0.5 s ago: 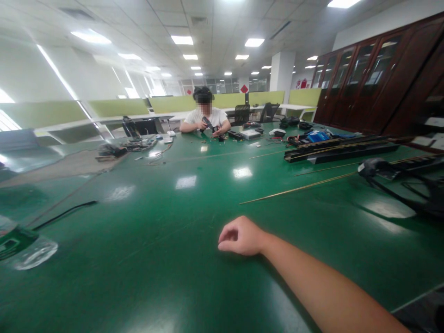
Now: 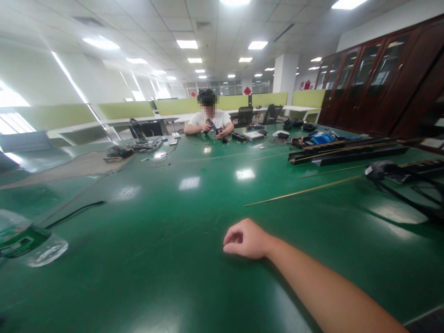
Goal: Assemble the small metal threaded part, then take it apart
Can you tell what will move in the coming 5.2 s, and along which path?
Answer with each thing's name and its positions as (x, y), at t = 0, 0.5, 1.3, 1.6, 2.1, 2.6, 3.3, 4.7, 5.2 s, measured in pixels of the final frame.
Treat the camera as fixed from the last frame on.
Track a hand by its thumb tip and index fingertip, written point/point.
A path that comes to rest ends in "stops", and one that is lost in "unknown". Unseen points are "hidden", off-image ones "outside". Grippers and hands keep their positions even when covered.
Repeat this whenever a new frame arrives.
small metal threaded part with dark shaft: hidden (173, 268) (219, 244) (219, 241) (218, 239) (216, 231) (221, 236) stops
right hand: (223, 252)/(224, 247) (225, 255)/(235, 252) (224, 248)/(238, 252) (224, 242)/(235, 253) (225, 232)/(234, 252) (225, 231)/(232, 246) (231, 240)/(225, 231) (230, 243)/(229, 240) (230, 243)/(230, 241)

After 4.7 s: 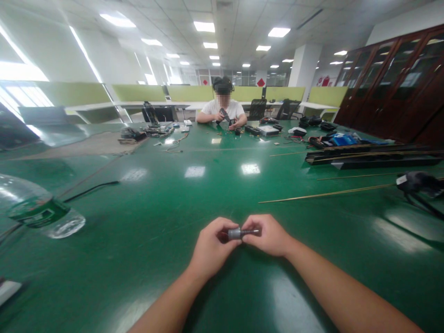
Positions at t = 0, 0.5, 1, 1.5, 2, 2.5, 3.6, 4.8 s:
small metal threaded part with dark shaft: (238, 233) (238, 232) (238, 232) (238, 232) (237, 231) (236, 229) (219, 213) hidden
left hand: (239, 239)/(237, 231) (240, 239)/(238, 230) (239, 238)/(239, 229) (239, 238)/(238, 229) (238, 238)/(237, 227) (237, 237)/(236, 225) (226, 221)/(216, 211) unknown
right hand: (245, 239)/(243, 235) (245, 239)/(245, 236) (245, 237)/(247, 235) (246, 237)/(247, 235) (246, 235)/(247, 235) (246, 234)/(248, 233) (260, 205)/(260, 213) (251, 214)/(252, 225)

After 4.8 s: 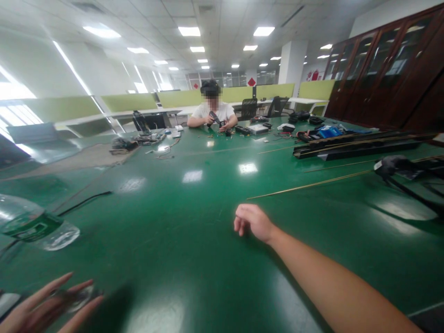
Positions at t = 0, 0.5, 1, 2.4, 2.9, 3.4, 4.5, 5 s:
right hand: (235, 211)/(238, 222) (234, 212)/(236, 225) (225, 240)/(228, 238) (221, 245)/(228, 243) (222, 244)/(228, 242) (230, 241)/(235, 245) (230, 230)/(238, 246) (228, 231)/(237, 246)

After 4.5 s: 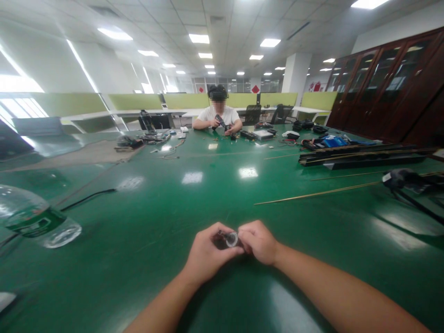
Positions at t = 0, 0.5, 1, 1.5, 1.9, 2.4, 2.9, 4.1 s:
small metal threaded part with dark shaft: (230, 239) (229, 240) (227, 232) (227, 230) (229, 229) (228, 229) stops
left hand: (242, 250)/(234, 239) (245, 253)/(232, 242) (240, 241)/(229, 238) (232, 235)/(228, 227) (231, 235)/(230, 227) (230, 236)/(227, 225) (231, 235)/(227, 230) (229, 236)/(226, 231)
right hand: (239, 235)/(247, 252) (237, 236)/(247, 252) (235, 232)/(243, 251) (238, 235)/(233, 231) (241, 234)/(234, 226) (241, 236)/(232, 227) (237, 236)/(231, 233) (233, 236)/(233, 235)

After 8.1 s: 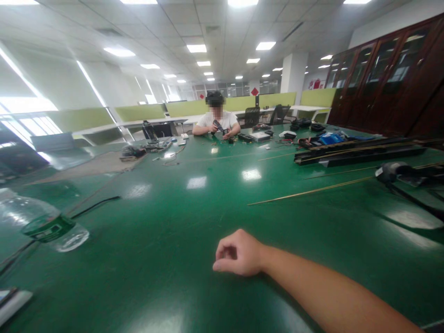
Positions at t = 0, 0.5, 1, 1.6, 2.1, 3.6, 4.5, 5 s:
right hand: (212, 272)/(218, 266) (211, 276)/(217, 268) (219, 269)/(230, 263) (223, 233)/(232, 241) (221, 238)/(233, 241) (233, 229)/(231, 216) (227, 239)/(222, 234) (227, 237)/(225, 235)

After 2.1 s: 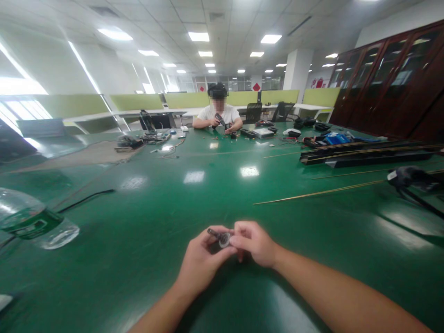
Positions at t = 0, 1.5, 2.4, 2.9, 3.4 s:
left hand: (234, 248)/(230, 235) (226, 237)/(227, 222) (226, 240)/(224, 232) stops
right hand: (229, 241)/(240, 243) (239, 229)/(237, 216) (233, 240)/(228, 235) (233, 238)/(230, 236) (233, 237)/(232, 234)

